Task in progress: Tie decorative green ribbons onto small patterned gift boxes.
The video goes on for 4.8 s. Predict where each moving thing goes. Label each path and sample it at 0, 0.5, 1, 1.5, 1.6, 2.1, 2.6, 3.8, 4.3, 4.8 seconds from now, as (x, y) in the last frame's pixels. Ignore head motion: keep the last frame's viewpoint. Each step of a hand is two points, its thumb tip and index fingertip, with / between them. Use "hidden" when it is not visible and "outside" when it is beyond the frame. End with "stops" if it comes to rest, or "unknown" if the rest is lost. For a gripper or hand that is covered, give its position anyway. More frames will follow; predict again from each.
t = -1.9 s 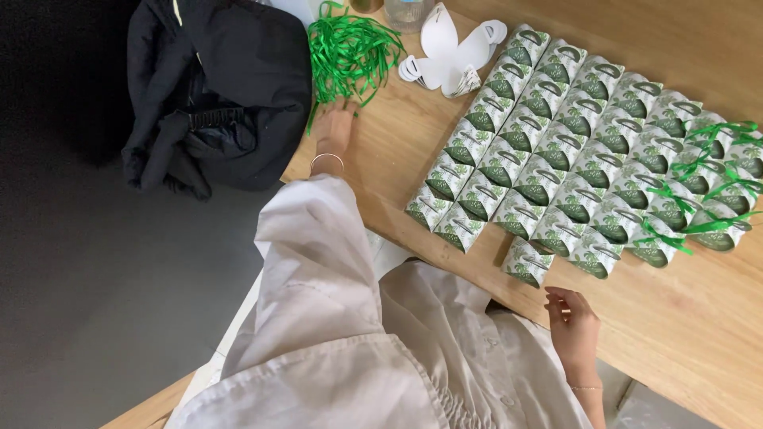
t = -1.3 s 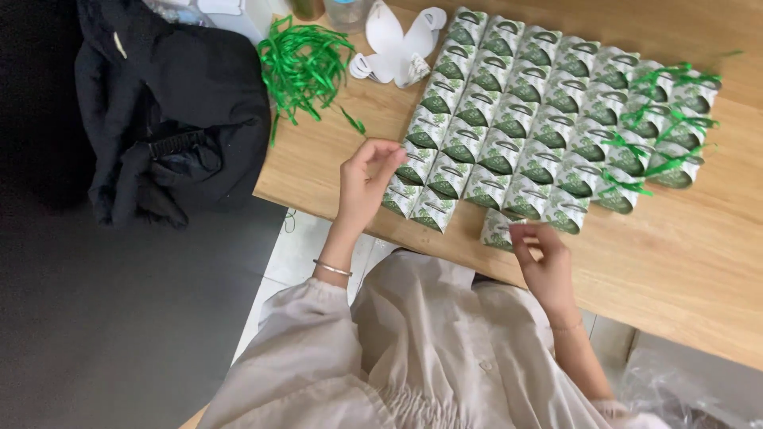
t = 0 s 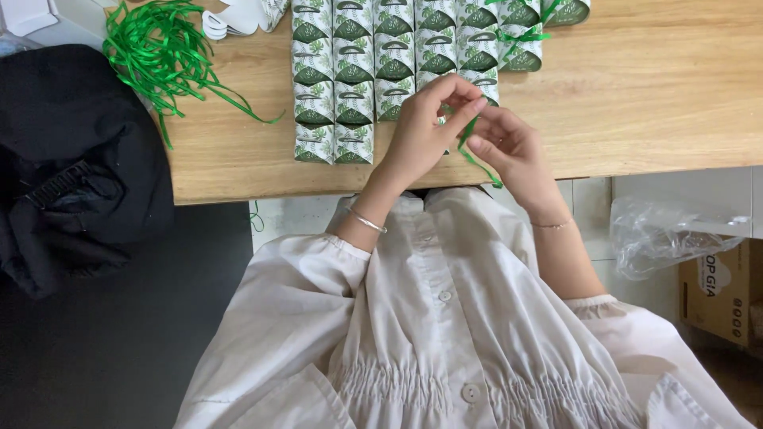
green satin ribbon: (467, 141) (445, 174) (443, 172) (447, 180) (448, 179) (432, 115) (443, 142) (440, 168) (443, 167) (427, 175)
left hand: (481, 101)/(477, 95) (423, 113)/(425, 110) (431, 125)/(440, 126) (435, 132)/(440, 136) (437, 130)/(437, 134) (407, 46)/(420, 37) (443, 166)/(448, 156) (429, 145)/(442, 149) (431, 162)/(444, 167) (418, 160)/(424, 161)
right hand: (472, 137)/(467, 111) (445, 155)/(438, 159) (441, 157)/(435, 161) (442, 148)/(434, 153) (443, 146)/(434, 150) (445, 151)/(433, 158) (456, 118)/(439, 131) (457, 152)/(449, 168) (446, 167)/(438, 184) (449, 189)/(446, 190)

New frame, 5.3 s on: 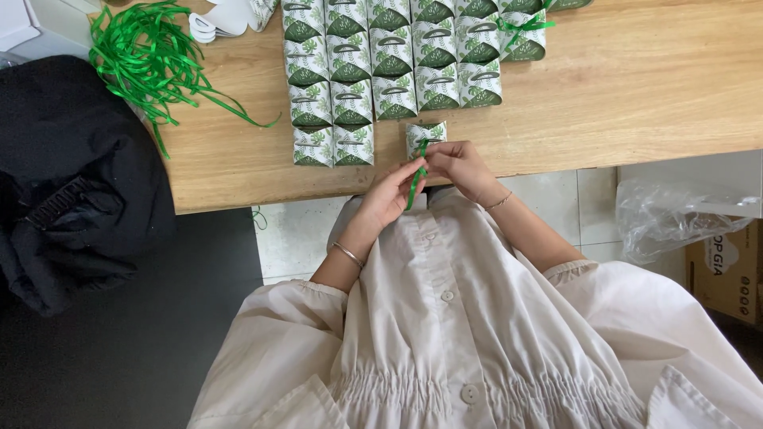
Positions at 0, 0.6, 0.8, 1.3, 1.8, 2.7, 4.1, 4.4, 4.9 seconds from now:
green satin ribbon: (421, 164) (426, 161) (427, 158) (431, 153) (429, 152) (428, 138) (427, 150) (423, 147) (423, 136)
left hand: (415, 162)/(421, 164) (417, 153)/(420, 157) (424, 152)/(421, 151) (412, 166)/(406, 161) (397, 129)/(390, 131) (381, 130)/(374, 131) (407, 165)/(403, 166) (402, 152)/(408, 155) (411, 137)/(415, 130)
right hand: (429, 157)/(422, 155) (436, 161)/(440, 139) (436, 165)/(433, 156) (467, 150)/(463, 151) (458, 193)/(460, 190) (495, 159)/(487, 156) (458, 155)/(456, 156) (454, 152)/(449, 158) (451, 142)/(447, 142)

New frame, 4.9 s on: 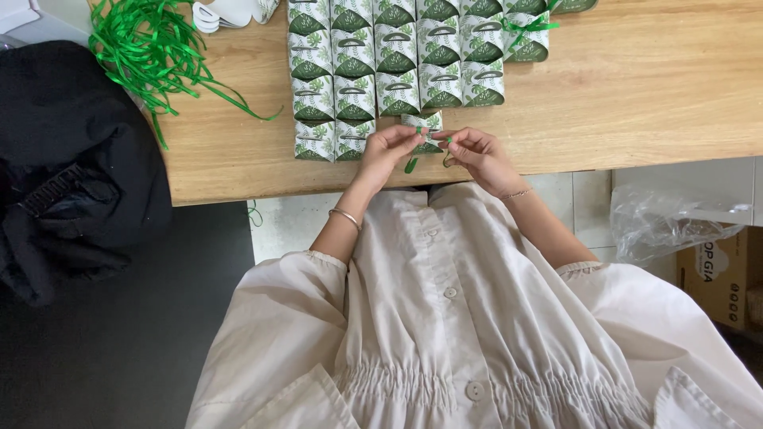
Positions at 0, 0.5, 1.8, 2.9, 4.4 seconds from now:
green satin ribbon: (427, 137) (415, 139) (412, 147) (419, 145) (423, 151)
left hand: (415, 138)/(419, 131) (408, 147)/(408, 139) (411, 149)/(411, 136) (412, 155)/(412, 150) (413, 149)/(413, 146)
right hand: (455, 144)/(451, 144) (425, 141)/(422, 137) (418, 151)/(416, 144) (421, 131)/(424, 132) (429, 138)/(430, 130)

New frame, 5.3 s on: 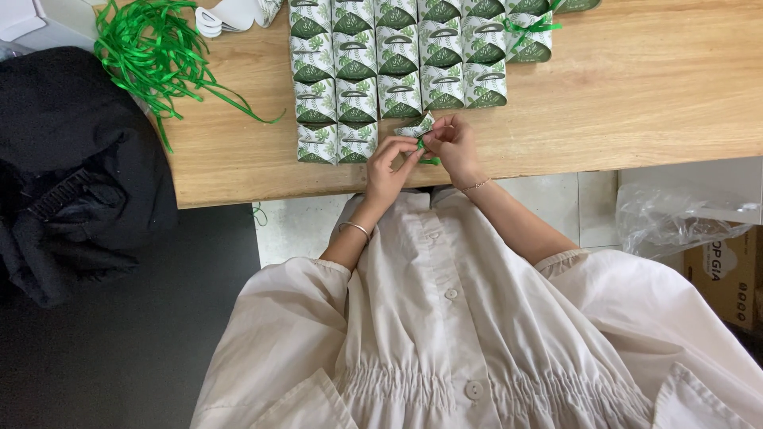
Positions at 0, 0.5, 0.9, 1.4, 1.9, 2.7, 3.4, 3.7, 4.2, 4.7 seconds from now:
left hand: (419, 153)/(414, 148) (399, 147)/(392, 147) (397, 147)/(388, 147) (397, 144)/(394, 136) (399, 142)/(391, 141) (399, 139)/(400, 136) (402, 157)/(408, 152) (420, 168)/(412, 167) (396, 147)/(391, 142) (402, 145)/(399, 142)
right hand: (427, 138)/(435, 128) (437, 134)/(443, 123) (450, 132)/(448, 122) (434, 132)/(447, 115) (440, 131)/(452, 116) (436, 135)/(445, 120) (413, 143)/(412, 139) (436, 138)/(430, 126) (430, 131)/(435, 124) (427, 135)/(430, 130)

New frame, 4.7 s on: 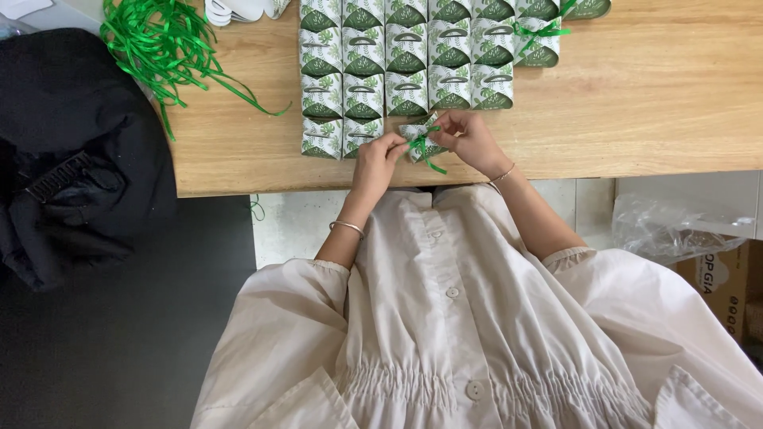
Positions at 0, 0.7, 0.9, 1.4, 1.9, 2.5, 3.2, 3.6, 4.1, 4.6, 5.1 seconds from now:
small leaf-patterned gift box: (422, 137) (420, 137) (422, 137) (421, 135) (419, 134) (416, 135) (416, 139) (415, 139) (426, 102) (458, 37) (461, 43)
green satin ribbon: (420, 141) (418, 139) (418, 137) (417, 138) (416, 140) (417, 144) (417, 145) (413, 140) (426, 88) (465, 11) (466, 20)
left hand: (406, 146)/(403, 143) (397, 134)/(393, 129) (403, 128)/(402, 121) (407, 147)/(423, 108) (406, 154)/(417, 103) (409, 154)/(409, 150) (404, 158)/(402, 158) (397, 157)/(390, 141) (402, 87)/(388, 58) (435, 68)/(387, 6) (439, 33)/outside
right hand: (431, 137)/(435, 133) (435, 134)/(439, 136) (434, 137)/(438, 138) (432, 137)/(430, 138) (432, 138)/(430, 138) (430, 135)/(431, 139) (434, 133)/(434, 138) (437, 136)/(428, 116) (443, 91)/(458, 92) (485, 16)/(503, 27) (488, 23)/(499, 31)

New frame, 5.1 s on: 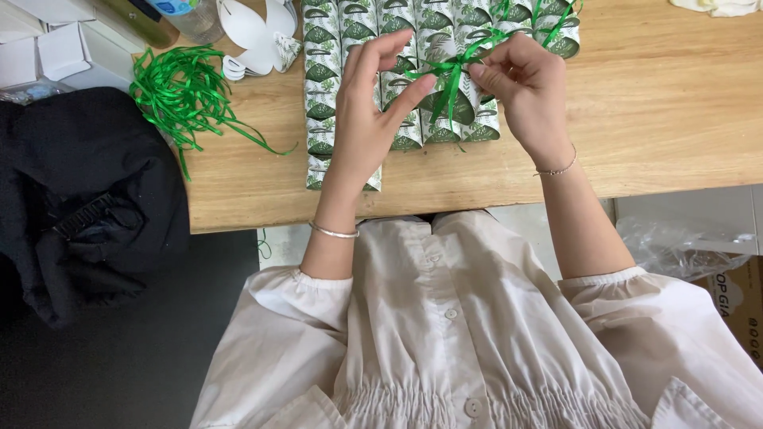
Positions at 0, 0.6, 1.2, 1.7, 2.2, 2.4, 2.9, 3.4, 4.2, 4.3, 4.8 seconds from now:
small leaf-patterned gift box: (452, 83) (457, 93) (456, 90) (448, 87) (449, 77) (454, 79) (474, 70) (573, 88) (554, 83) (554, 83) (557, 98)
green satin ribbon: (455, 64) (458, 68) (460, 53) (450, 39) (441, 33) (448, 38) (476, 48) (578, 77) (553, 81) (552, 83) (558, 92)
left hand: (430, 77)/(405, 35) (459, 72)/(453, 61) (458, 61)/(449, 51) (445, 48)/(439, 34) (438, 43)/(427, 38) (434, 45)/(432, 31) (440, 95)/(429, 57) (394, 177)/(395, 170) (364, 223)/(366, 219) (364, 222)/(365, 218) (350, 219)/(352, 214)
right hand: (475, 66)/(485, 72) (483, 47)/(481, 37) (492, 5)/(483, 19) (484, 30)/(476, 17) (475, 42)/(475, 41) (482, 44)/(482, 44) (512, 51)/(514, 54) (605, 74)/(604, 75) (575, 77)/(576, 73) (570, 83)/(572, 76) (577, 91)/(578, 86)

